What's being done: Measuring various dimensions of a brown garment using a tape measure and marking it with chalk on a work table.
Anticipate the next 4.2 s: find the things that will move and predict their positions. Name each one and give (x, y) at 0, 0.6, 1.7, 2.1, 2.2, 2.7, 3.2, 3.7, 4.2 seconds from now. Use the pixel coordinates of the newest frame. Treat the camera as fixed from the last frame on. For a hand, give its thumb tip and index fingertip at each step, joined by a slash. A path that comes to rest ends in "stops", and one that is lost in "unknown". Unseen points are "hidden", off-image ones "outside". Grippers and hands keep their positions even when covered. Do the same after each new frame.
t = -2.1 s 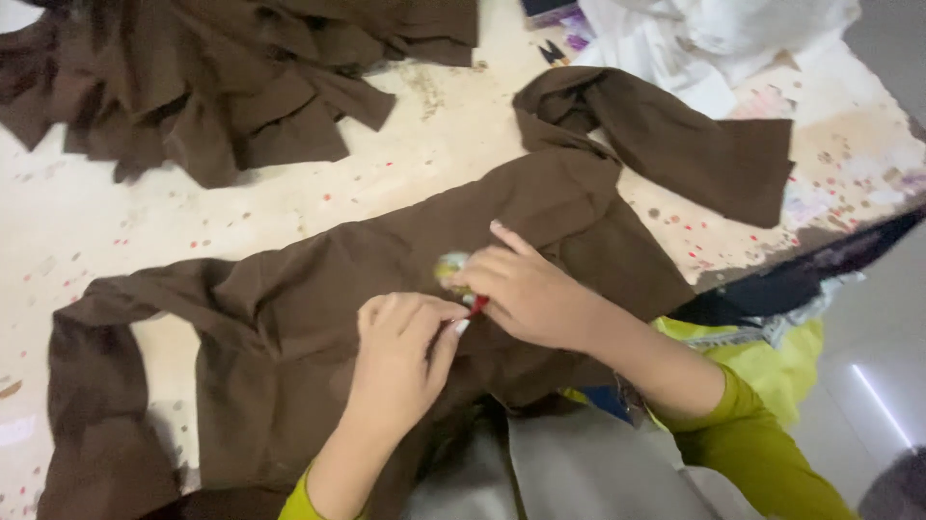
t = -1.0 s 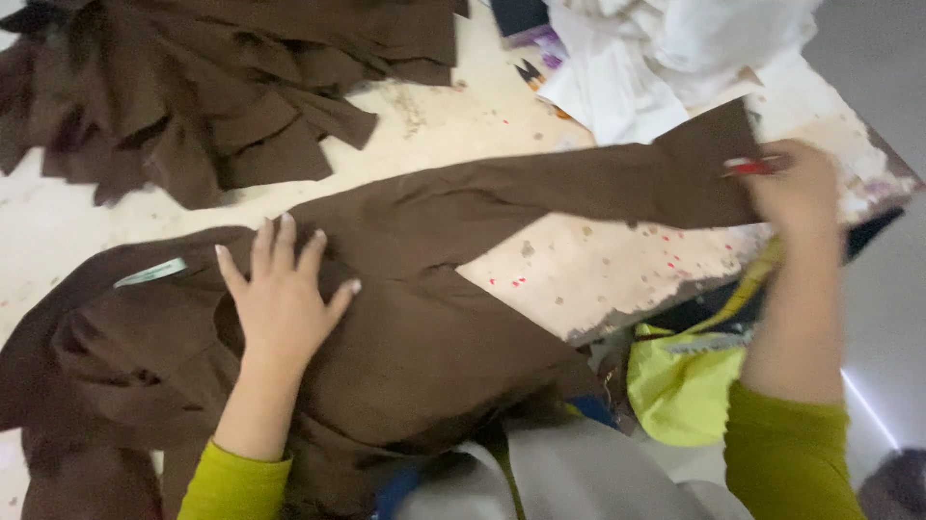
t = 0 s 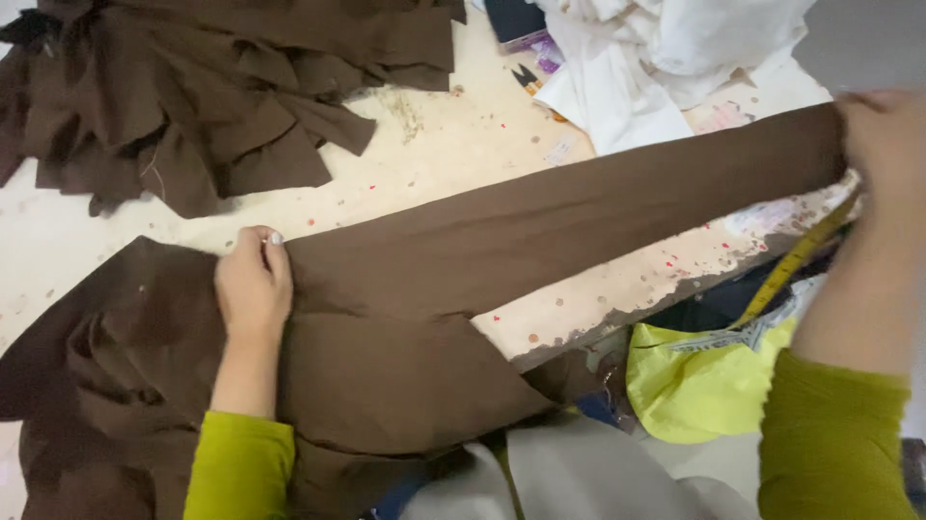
brown long-sleeved shirt: (333, 339) (361, 327) (354, 345) (366, 343) (363, 340) (363, 340) (361, 339) (363, 333) (353, 337)
multicolored tape measure: (796, 260) (796, 302) (795, 294) (815, 263) (803, 293) (816, 126) (817, 223) (814, 226) (810, 284)
left hand: (272, 238)/(272, 237) (303, 243)/(305, 238) (298, 261)/(300, 256) (298, 261)/(300, 257) (300, 260)/(301, 257) (299, 260)/(299, 256) (298, 262)/(302, 259) (299, 258)/(302, 254) (290, 248)/(298, 247)
right hand: (830, 92)/(834, 107) (840, 150)/(839, 170) (837, 121)/(814, 148) (806, 156)/(820, 161) (795, 196)/(835, 177) (776, 129)/(818, 151) (750, 125)/(765, 137) (735, 143)/(746, 156) (864, 149)/(866, 144)

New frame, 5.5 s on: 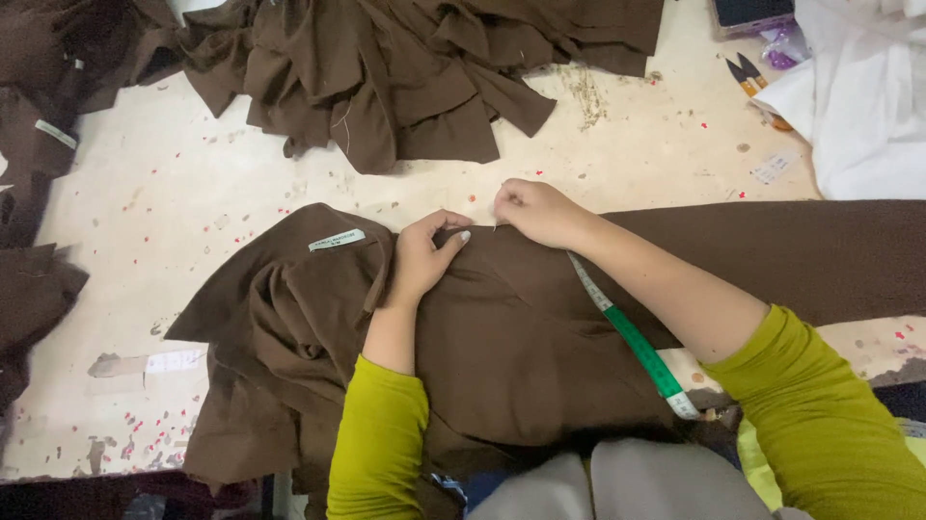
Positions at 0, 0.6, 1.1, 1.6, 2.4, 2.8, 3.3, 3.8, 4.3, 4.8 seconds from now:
brown long-sleeved shirt: (456, 332) (458, 331) (476, 316) (476, 316) (476, 316) (476, 316) (476, 316) (476, 316) (475, 339) (588, 288)
multicolored tape measure: (625, 332) (612, 322) (702, 211) (803, 228) (799, 226) (800, 225) (745, 226) (746, 253) (635, 380) outside
left hand: (463, 234)/(470, 220) (473, 233)/(474, 223) (461, 230)/(459, 224) (455, 231)/(452, 226) (455, 230)/(453, 224) (456, 230)/(454, 223) (462, 228)/(461, 223) (666, 272)/(671, 271) (533, 214)/(522, 213) (377, 172)/(335, 128)
right hand: (499, 206)/(494, 210) (495, 236)/(491, 218) (871, 189)/(852, 173) outside outside outside outside (854, 343)/(913, 224) (606, 406)/(621, 339) (892, 218)/(868, 170)

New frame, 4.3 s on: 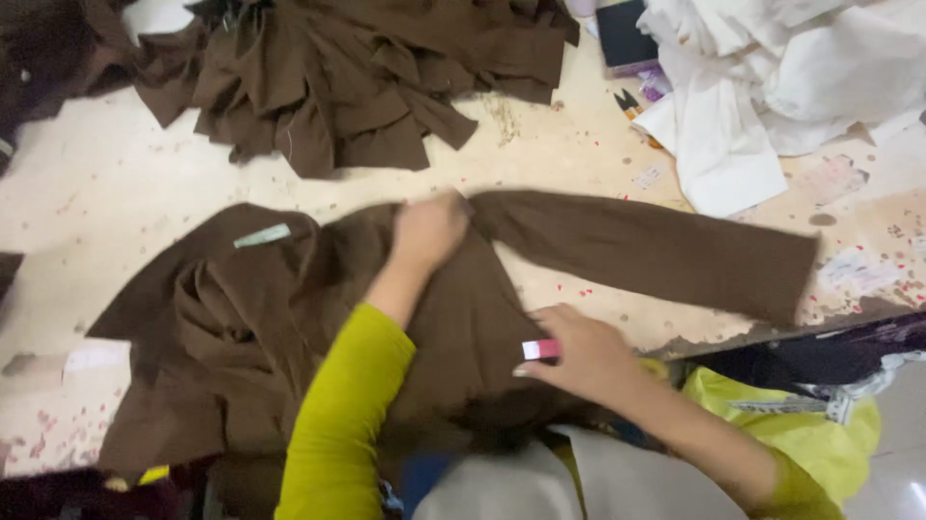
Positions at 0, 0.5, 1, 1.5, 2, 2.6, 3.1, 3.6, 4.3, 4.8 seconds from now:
brown long-sleeved shirt: (412, 332) (504, 270) (483, 240) (465, 267) (505, 282) (460, 310) (471, 310) (464, 306) (452, 269) (462, 290)
multicolored tape measure: (544, 350) (804, 290) (744, 250) (690, 215) (776, 201) (739, 263) (625, 167) (805, 260) (605, 78) (662, 177)
left hand: (460, 211)/(452, 211) (299, 134)/(265, 96) (103, 101)/outside (271, 297)/(248, 269) (348, 368)/(292, 316) (154, 364)/(151, 353) (299, 348)/(262, 310) (266, 396)/(245, 330) (236, 214)/(226, 206) (261, 314)/(231, 296)
right hand: (518, 372)/(533, 316) (728, 208)/(713, 174) outside (695, 219)/(682, 210) (749, 203)/(757, 178) (719, 269)/(719, 234) (640, 170)/(607, 138) (803, 262)/(789, 259) (617, 82)/(624, 72) (677, 184)/(650, 152)

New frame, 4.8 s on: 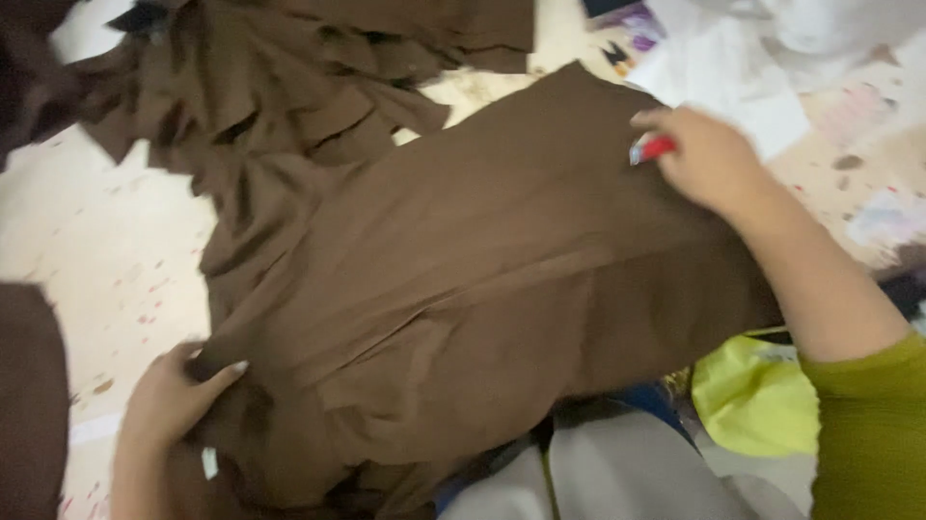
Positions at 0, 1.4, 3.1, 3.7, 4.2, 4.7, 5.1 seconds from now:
brown long-sleeved shirt: (456, 296) (474, 306) (457, 329) (475, 328) (460, 315) (441, 316) (442, 314)
multicolored tape measure: (654, 149) (788, 218) hidden hidden (457, 402) (467, 387) (466, 393)
left hand: (244, 366)/(211, 349) (214, 398)/(202, 416) (310, 425)/(255, 375) (296, 386)/(246, 353) (231, 416)/(227, 429) (249, 430)/(225, 444) (238, 435)/(229, 440)
right hand: (672, 156)/(637, 122) (764, 219)/(786, 232) unknown

